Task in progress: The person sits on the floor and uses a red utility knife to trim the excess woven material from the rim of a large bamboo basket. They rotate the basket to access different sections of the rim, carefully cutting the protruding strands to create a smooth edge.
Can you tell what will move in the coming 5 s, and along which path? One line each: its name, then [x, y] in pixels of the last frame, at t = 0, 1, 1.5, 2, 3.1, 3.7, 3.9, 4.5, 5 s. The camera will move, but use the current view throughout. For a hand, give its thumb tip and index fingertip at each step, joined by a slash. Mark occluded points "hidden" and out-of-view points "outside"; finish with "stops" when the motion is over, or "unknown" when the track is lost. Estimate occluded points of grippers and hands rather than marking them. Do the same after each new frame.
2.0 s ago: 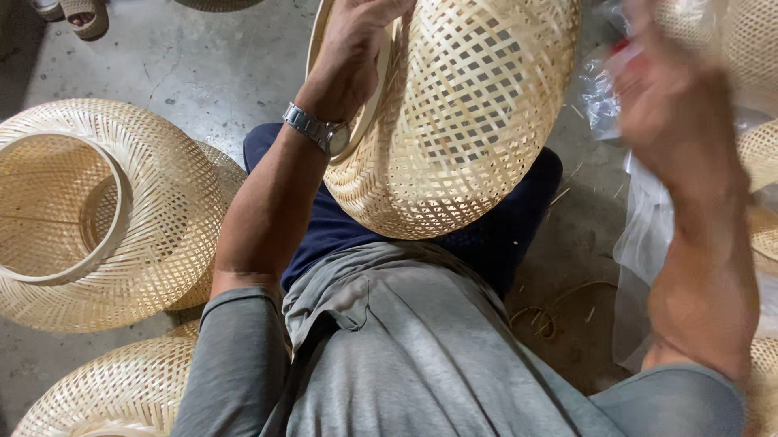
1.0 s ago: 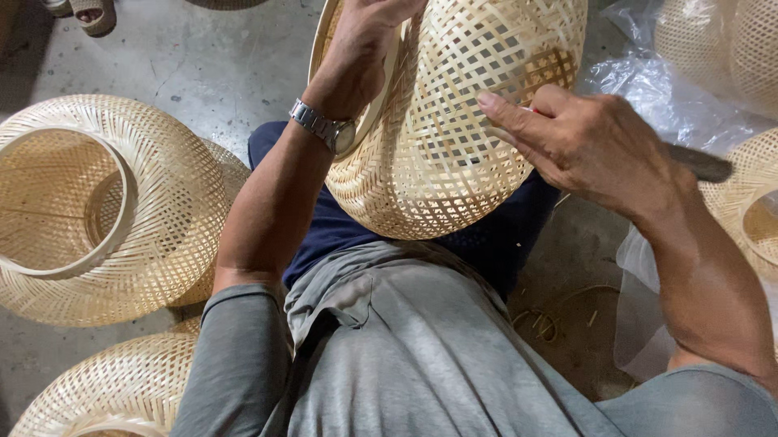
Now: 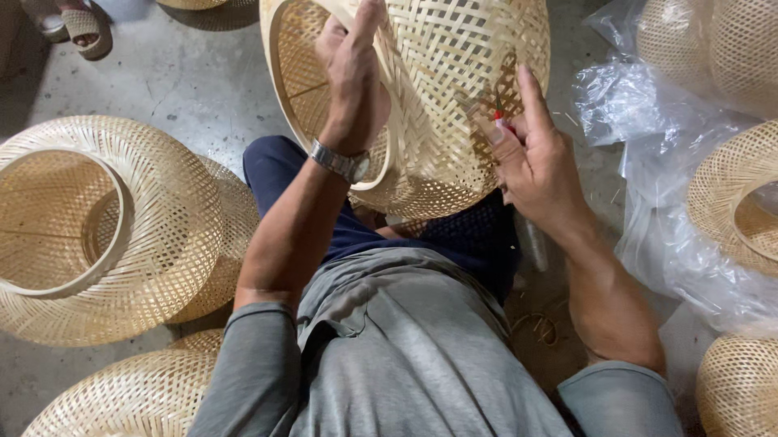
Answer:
round woven bamboo basket: [407, 83] [380, 80] [404, 93] [406, 95] [409, 101] [405, 98] [405, 94] [403, 97] [401, 99]
knife with red band and dark handle: [500, 121] [512, 123] [518, 124] [509, 121] hidden [581, 88] [512, 128] [532, 140] [468, 161]
left hand: [370, 10]/[379, 10] [372, 45]/[370, 41] [370, 42]/[375, 35] [372, 40]/[380, 29] [371, 41]/[383, 33] [375, 34]/[383, 22] [383, 28]/[387, 18] stops
right hand: [490, 127]/[527, 63] [534, 97]/[542, 63] [501, 135]/[523, 73] [489, 136]/[508, 68] [475, 135]/[467, 96] [579, 78]/[601, 24] [496, 142]/[513, 71] [481, 146]/[469, 89] [460, 153]/[437, 144]

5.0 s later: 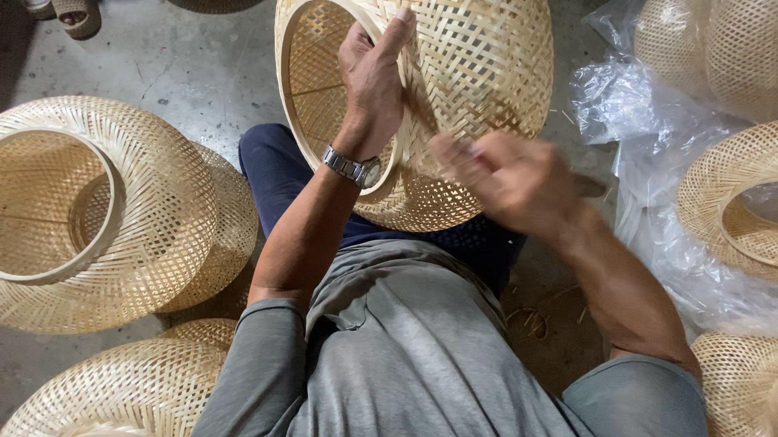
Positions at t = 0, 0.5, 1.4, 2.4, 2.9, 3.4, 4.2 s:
round woven bamboo basket: [415, 90] [414, 84] [409, 77] [398, 76] [410, 78] [420, 78] [430, 74]
knife with red band and dark handle: [484, 155] [508, 122] [497, 120] [504, 120] [497, 140] [446, 196] [501, 139]
left hand: [401, 21]/[405, 12] [400, 10]/[403, 1] [402, 8]/[405, 4] [405, 4]/[404, 1] [417, 16]/[416, 8] [413, 13]/[412, 8] [396, 14]/outside
right hand: [475, 147]/[455, 136] [492, 142]/[509, 72] [485, 140]/[481, 79] [479, 132]/[459, 94] [496, 149]/[472, 106] [449, 186]/[423, 169] [485, 151]/[512, 85]

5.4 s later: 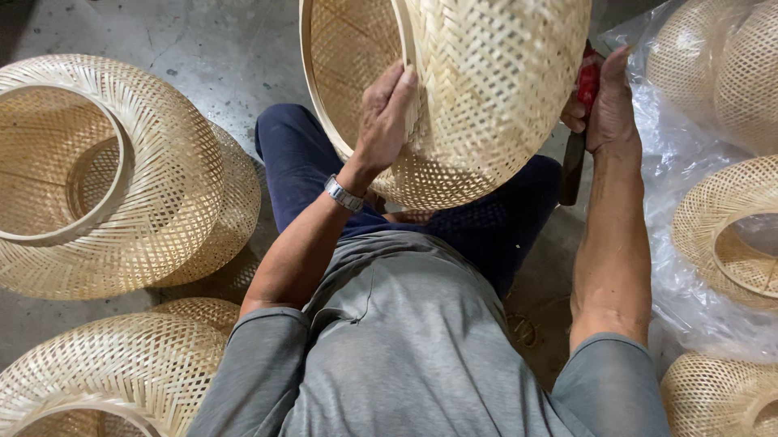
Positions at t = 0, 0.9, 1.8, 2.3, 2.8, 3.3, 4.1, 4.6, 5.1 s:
round woven bamboo basket: [445, 68] [446, 83] [450, 92] [452, 90] [453, 87] [455, 86] [465, 90] [463, 91] [445, 78]
knife with red band and dark handle: [586, 95] [563, 174] [557, 141] [564, 118] [562, 106] [554, 95] [578, 118] [690, 62] [551, 117]
left hand: [412, 77]/[427, 64] [373, 5]/outside [435, 48]/[435, 16] [453, 39]/[464, 27] [458, 47]/[473, 30] [455, 50]/[473, 33] [460, 53]/[477, 37] [451, 43]/[468, 25] [460, 42]/[477, 26]
right hand: [628, 56]/[572, 83] [568, 118]/[547, 110] [541, 136]/[568, 86] [553, 123]/[571, 79] [540, 117]/[582, 49] [535, 111]/[556, 56] [542, 120]/[537, 77] [664, 64]/[719, 5] [528, 127]/[556, 60]

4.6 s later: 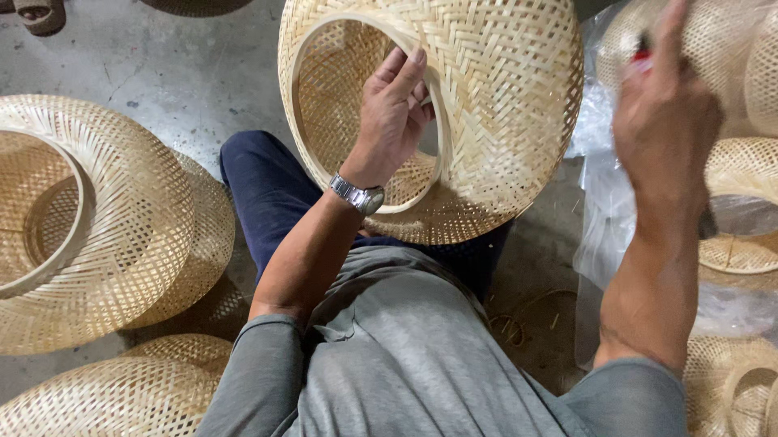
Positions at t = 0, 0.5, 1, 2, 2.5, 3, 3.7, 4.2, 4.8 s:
round woven bamboo basket: [432, 100] [413, 89] [409, 90] [420, 95] [400, 72] [406, 76] [392, 59] [383, 48] [393, 58]
knife with red band and dark handle: [642, 61] [519, 121] [502, 118] [531, 123] [601, 85] [572, 106] [524, 184] [491, 204] [494, 132]
left hand: [415, 55]/[431, 35] [424, 54]/[439, 37] [423, 54]/[438, 39] [424, 61]/[440, 49] [424, 120]/[436, 108] [375, 68]/[394, 92] unknown
right hand: [619, 63]/[663, 6] [498, 132]/[518, 66] [493, 127]/[492, 85] [516, 114]/[516, 71] [569, 68]/[584, 46] [532, 121]/[539, 68] [525, 149]/[504, 155] [499, 167]/[484, 165] [479, 133]/[526, 74]

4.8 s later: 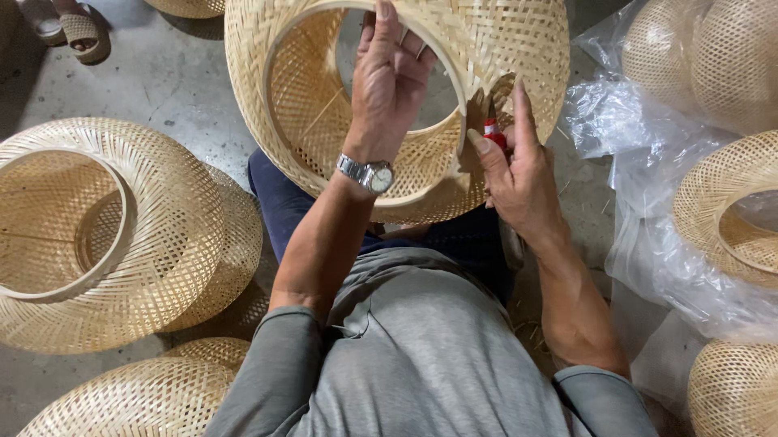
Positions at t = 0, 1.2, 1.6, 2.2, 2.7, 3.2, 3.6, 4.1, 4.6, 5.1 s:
round woven bamboo basket: [397, 73] [381, 76] [385, 77] [395, 90] [391, 86] [402, 86] stops
knife with red band and dark handle: [495, 136] [487, 131] [530, 119] [607, 97] [510, 104] [486, 105] [482, 100] [475, 90] [479, 86] [503, 72]
left hand: [381, 17]/outside [364, 45]/[380, 33] [378, 45]/[394, 42] [347, 12]/outside [343, 3]/outside outside outside/[364, 5] outside stops
right hand: [480, 138]/[524, 80] [481, 140]/[494, 93] [438, 167]/[438, 124] [586, 97]/[620, 41] [500, 127]/[499, 51] [481, 133]/[473, 59] [472, 126]/[472, 46] [466, 115]/[463, 31] [467, 112]/[462, 35] [478, 105]/[456, 62]

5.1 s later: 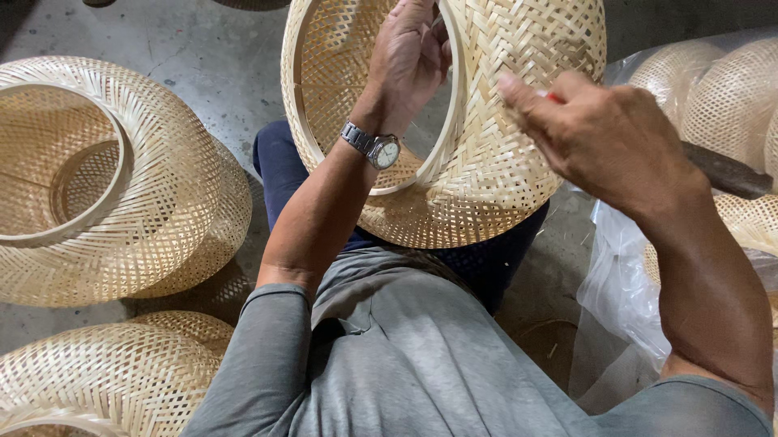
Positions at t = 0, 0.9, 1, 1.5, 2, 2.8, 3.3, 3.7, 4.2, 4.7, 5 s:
round woven bamboo basket: [444, 100] [442, 102] [444, 101] [446, 102] [437, 100] [430, 94] [416, 91] [417, 90] [424, 91] [450, 96] [446, 96]
knife with red band and dark handle: [554, 102] [523, 117] [550, 122] [689, 77] [541, 121] [548, 118] [535, 123] [563, 127] [604, 132] [547, 136] [542, 132]
left hand: outside outside outside outside outside [418, 4]/[440, 9] [422, 16]/outside [419, 26]/[435, 22] outside outside outside/[441, 3]
right hand: [524, 130]/[508, 84] [522, 134]/[508, 84] [519, 138]/[500, 98] [613, 42]/outside [527, 141]/[528, 73] [534, 130]/[556, 62] [523, 123]/[533, 80] [535, 118]/[550, 75] [582, 135]/[609, 77] [529, 156]/[559, 86] [526, 151]/[550, 88]

